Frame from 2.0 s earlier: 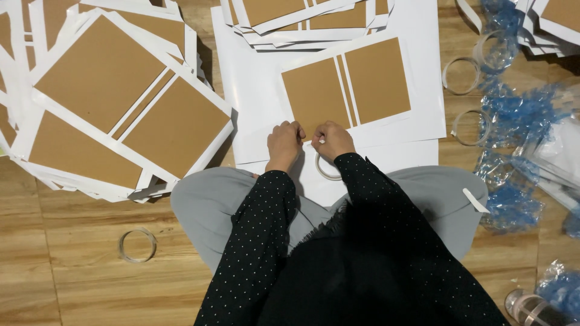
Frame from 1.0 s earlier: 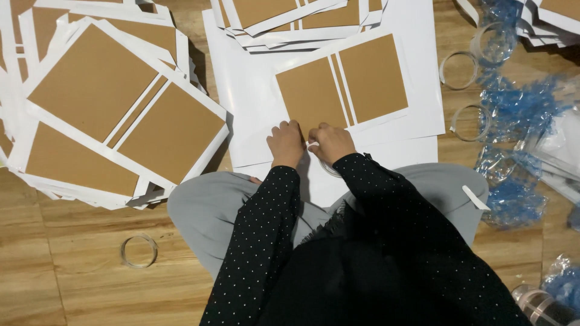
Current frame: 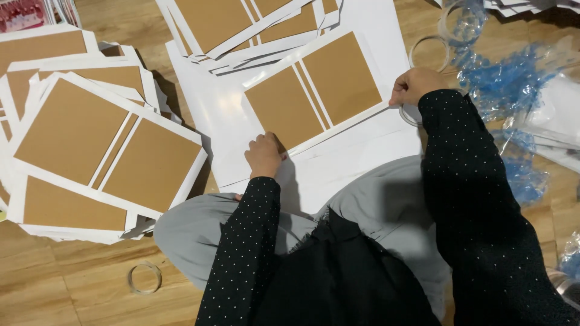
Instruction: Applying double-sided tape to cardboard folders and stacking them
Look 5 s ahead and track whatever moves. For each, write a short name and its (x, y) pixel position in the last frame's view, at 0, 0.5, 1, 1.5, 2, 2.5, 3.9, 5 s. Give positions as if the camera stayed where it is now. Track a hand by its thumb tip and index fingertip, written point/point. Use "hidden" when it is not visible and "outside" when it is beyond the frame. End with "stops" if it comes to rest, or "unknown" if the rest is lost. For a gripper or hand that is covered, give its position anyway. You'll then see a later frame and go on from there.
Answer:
brown cardboard folder with white flaps: (313, 93) (312, 93) (312, 93) (311, 94) (310, 96) (301, 104) (299, 101) (307, 111)
roll of white double-sided tape: (413, 112) (410, 116) (407, 117) (407, 117) (399, 120) (386, 143) (373, 141) (378, 160)
left hand: (281, 156)/(270, 143) (282, 157)/(271, 146) (283, 157)/(271, 145) (283, 156)/(271, 146) (349, 159)/(348, 127) (293, 178)/(268, 159) (347, 169)/(345, 138) (264, 147)/(253, 145)
right hand: (393, 100)/(394, 97) (388, 105)/(389, 98) (386, 107)/(389, 104) (384, 106)/(388, 103) (382, 109)/(386, 106) (371, 129)/(371, 127) (359, 95)/(376, 96) (355, 134)/(379, 105)

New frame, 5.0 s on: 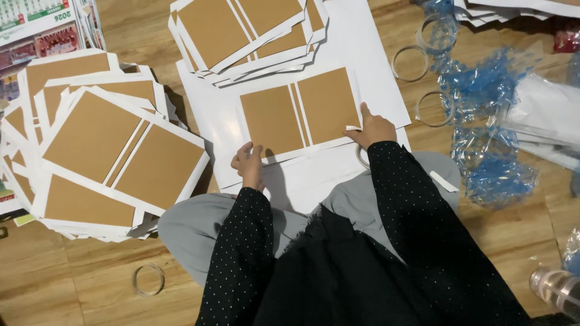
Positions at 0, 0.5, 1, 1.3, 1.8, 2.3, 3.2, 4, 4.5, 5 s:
brown cardboard folder with white flaps: (300, 113) (279, 79) (282, 79) (274, 86) stops
roll of white double-sided tape: (368, 156) (354, 166) (353, 165) (348, 164) (317, 161) (317, 160) (318, 159) (358, 130) (358, 133) (356, 135)
left hand: (261, 148)/(252, 146) (220, 87)/(197, 73) (305, 150)/(312, 131) (295, 155)/(299, 144) (283, 153)/(283, 145) (281, 153)/(281, 144) (291, 151)/(285, 144) (279, 150)/(282, 136) stops
right hand: (344, 132)/(366, 105) (331, 154)/(331, 131) (332, 156)/(337, 146) (328, 139)/(334, 144) (293, 148)/(299, 148) (297, 147)/(301, 145) (299, 144)/(301, 144) (336, 124)/(341, 120) (340, 119)/(342, 119) (340, 122)/(340, 122)

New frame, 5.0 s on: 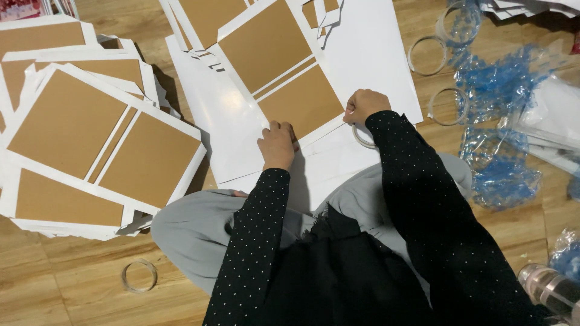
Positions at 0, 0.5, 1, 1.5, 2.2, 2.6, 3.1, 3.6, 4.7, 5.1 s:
brown cardboard folder with white flaps: (282, 73) (281, 74) (280, 75) (279, 72) (280, 75) (283, 75) (288, 53) (283, 60) (266, 85) (264, 86)
roll of white double-sided tape: (367, 133) (365, 132) (364, 134) (383, 119) (353, 129) (365, 130) (400, 148) (387, 150) (328, 171) (325, 163)
left hand: (283, 146)/(286, 132) (282, 147)/(286, 132) (302, 145)/(308, 129) (326, 141)/(339, 120) (256, 103)/(232, 94) (251, 82)/(237, 71) (341, 66)/(353, 46) (316, 150)/(317, 130) (300, 161)/(299, 159) (266, 158)/(254, 148)
right hand: (351, 119)/(351, 118) (351, 117)/(351, 117) (351, 115)/(350, 117) (349, 115)/(347, 113) (327, 101)/(347, 93) (331, 105)/(360, 87) (406, 108)/(421, 95) (387, 122)/(386, 113) (309, 158)/(311, 155) (305, 150)/(308, 146)

